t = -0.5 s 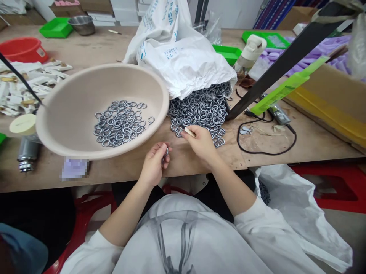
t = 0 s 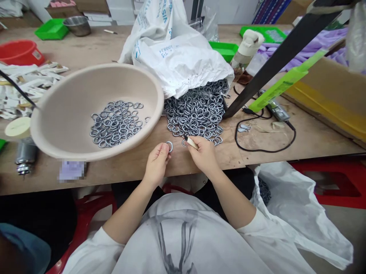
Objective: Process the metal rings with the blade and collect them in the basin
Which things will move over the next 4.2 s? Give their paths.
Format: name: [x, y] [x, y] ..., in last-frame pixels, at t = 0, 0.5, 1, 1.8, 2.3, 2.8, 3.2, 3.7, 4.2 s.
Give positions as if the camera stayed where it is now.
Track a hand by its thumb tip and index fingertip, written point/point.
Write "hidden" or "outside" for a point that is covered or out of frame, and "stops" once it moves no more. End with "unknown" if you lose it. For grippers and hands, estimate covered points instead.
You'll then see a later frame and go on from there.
small blade with tape-wrapped handle: [191, 142] [185, 146] [176, 158] [187, 148] [186, 154] [181, 163] [188, 137] [190, 148] [193, 148]
handful of metal rings: [169, 148] [172, 156] [170, 156] [175, 162] [175, 160] [176, 160] [168, 164] [173, 162] [179, 160]
left hand: [171, 143]/[170, 153] [175, 148]/[172, 162] [176, 152]/[171, 167] [179, 153]/[180, 164] [179, 152]/[176, 165] [179, 157]/[175, 170] [172, 155]/[173, 157] [182, 153]/[180, 158] [184, 152]/[182, 164]
right hand: [184, 144]/[181, 142] [175, 150]/[175, 153] [177, 151]/[185, 162] [179, 150]/[177, 155] [182, 154]/[183, 160] [179, 158]/[190, 167] [188, 139]/[190, 139] [182, 150]/[188, 158] [182, 151]/[178, 151]

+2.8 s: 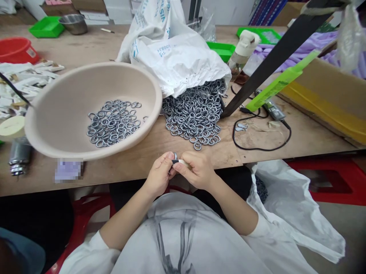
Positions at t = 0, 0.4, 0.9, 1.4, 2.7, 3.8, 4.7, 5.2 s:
small blade with tape-wrapped handle: [180, 161] [187, 136] [189, 146] [192, 146] [190, 141] [185, 139] [188, 143] [186, 148]
handful of metal rings: [174, 158] [166, 163] [172, 161] [178, 158] [160, 161] [182, 173] [178, 146] [175, 151]
left hand: [177, 155]/[173, 169] [170, 153]/[172, 156] [181, 151]/[179, 157] [182, 151]/[180, 162] [164, 149]/[167, 153] [180, 162]/[177, 179] [175, 149]/[177, 147] [175, 145]/[175, 154]
right hand: [177, 157]/[188, 166] [186, 138]/[188, 138] [180, 148]/[187, 156] [180, 150]/[176, 150] [183, 142]/[183, 146] [180, 141]/[184, 148] [180, 145]/[180, 147] [177, 149]/[178, 149]

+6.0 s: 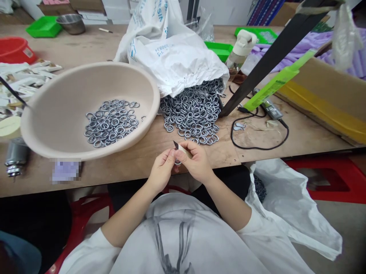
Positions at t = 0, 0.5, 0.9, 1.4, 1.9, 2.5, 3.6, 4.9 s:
small blade with tape-wrapped handle: [180, 148] [181, 160] [186, 158] [190, 149] [187, 153] [181, 157] [176, 145] [182, 138]
handful of metal rings: [177, 161] [175, 156] [174, 155] [180, 159] [177, 153] [173, 157] [169, 153] [172, 162]
left hand: [177, 150]/[179, 160] [175, 149]/[175, 162] [174, 150]/[176, 162] [180, 152]/[179, 156] [179, 151]/[181, 159] [171, 147]/[171, 163] [167, 145]/[169, 150] [173, 151]/[169, 168]
right hand: [173, 153]/[175, 151] [178, 163]/[184, 169] [177, 158]/[182, 157] [181, 149]/[184, 160] [175, 155]/[179, 157] [179, 158]/[182, 164] [168, 147]/[169, 155] [178, 142]/[181, 151]

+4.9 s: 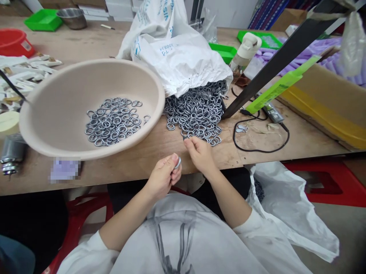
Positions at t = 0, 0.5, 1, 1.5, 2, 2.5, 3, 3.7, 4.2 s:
small blade with tape-wrapped handle: [186, 139] [176, 130] [187, 142] [194, 147] [193, 149] [188, 142] [186, 146] [186, 154] [179, 163]
handful of metal rings: [177, 164] [158, 160] [176, 156] [178, 153] [174, 158] [183, 169] [159, 162] [177, 160] [173, 163]
left hand: [179, 152]/[173, 169] [161, 144]/[162, 158] [177, 145]/[178, 155] [177, 145]/[178, 153] [179, 150]/[175, 162] [184, 159]/[177, 173] [167, 152]/[167, 153] [180, 153]/[178, 161] [179, 153]/[172, 166]
right hand: [182, 143]/[184, 152] [174, 133]/[174, 132] [182, 145]/[181, 146] [184, 147]/[185, 153] [183, 152]/[182, 152] [185, 147]/[185, 155] [177, 148]/[177, 151] [179, 153]/[173, 150] [176, 166]/[181, 173]

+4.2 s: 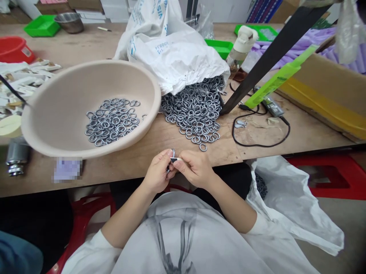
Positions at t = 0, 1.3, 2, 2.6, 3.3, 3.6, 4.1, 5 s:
small blade with tape-wrapped handle: [177, 159] [189, 144] [203, 141] [194, 135] [183, 152] [181, 156] [187, 133] [181, 157]
handful of metal rings: [171, 159] [174, 160] [140, 143] hidden hidden hidden hidden hidden
left hand: [176, 149]/[170, 162] [173, 148]/[174, 161] [134, 132]/[140, 145] [171, 149]/[176, 149] [178, 147]/[175, 160] [179, 148]/[175, 157] [175, 151]/[176, 149] [171, 148]/[171, 161]
right hand: [173, 162]/[180, 169] [184, 145]/[176, 150] [193, 140]/[195, 143] [186, 136]/[185, 137] [179, 151]/[180, 155] [174, 160]/[184, 165] [188, 135]/[189, 135] [175, 162]/[185, 168]

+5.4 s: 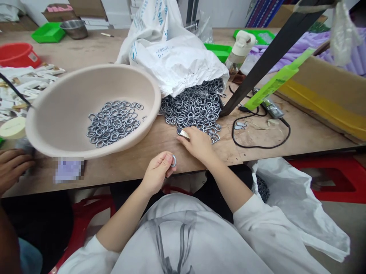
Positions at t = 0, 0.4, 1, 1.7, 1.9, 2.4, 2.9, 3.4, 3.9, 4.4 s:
small blade with tape-wrapped handle: [184, 133] [182, 146] [182, 147] [181, 143] [187, 123] [182, 123] [183, 145] [178, 145] [183, 130] [178, 154]
handful of metal rings: [173, 161] [167, 157] [172, 161] [175, 169] [168, 164] [159, 158] [172, 156] [171, 161] [157, 161] [169, 157]
left hand: [173, 154]/[173, 166] [165, 145]/[171, 151] [174, 148]/[173, 160] [177, 157]/[175, 169] [172, 152]/[169, 165] [161, 143]/[156, 156] [174, 144]/[174, 156] [177, 152]/[172, 167] [160, 147]/[164, 148] [168, 146]/[169, 157]
right hand: [178, 136]/[182, 136] [171, 146]/[170, 150] [176, 148]/[174, 149] [180, 146]/[186, 158] [180, 127]/[185, 123] [182, 123]/[182, 122] [175, 142]/[178, 148] [177, 145]/[185, 155] [180, 132]/[181, 133] [166, 158]/[169, 151]

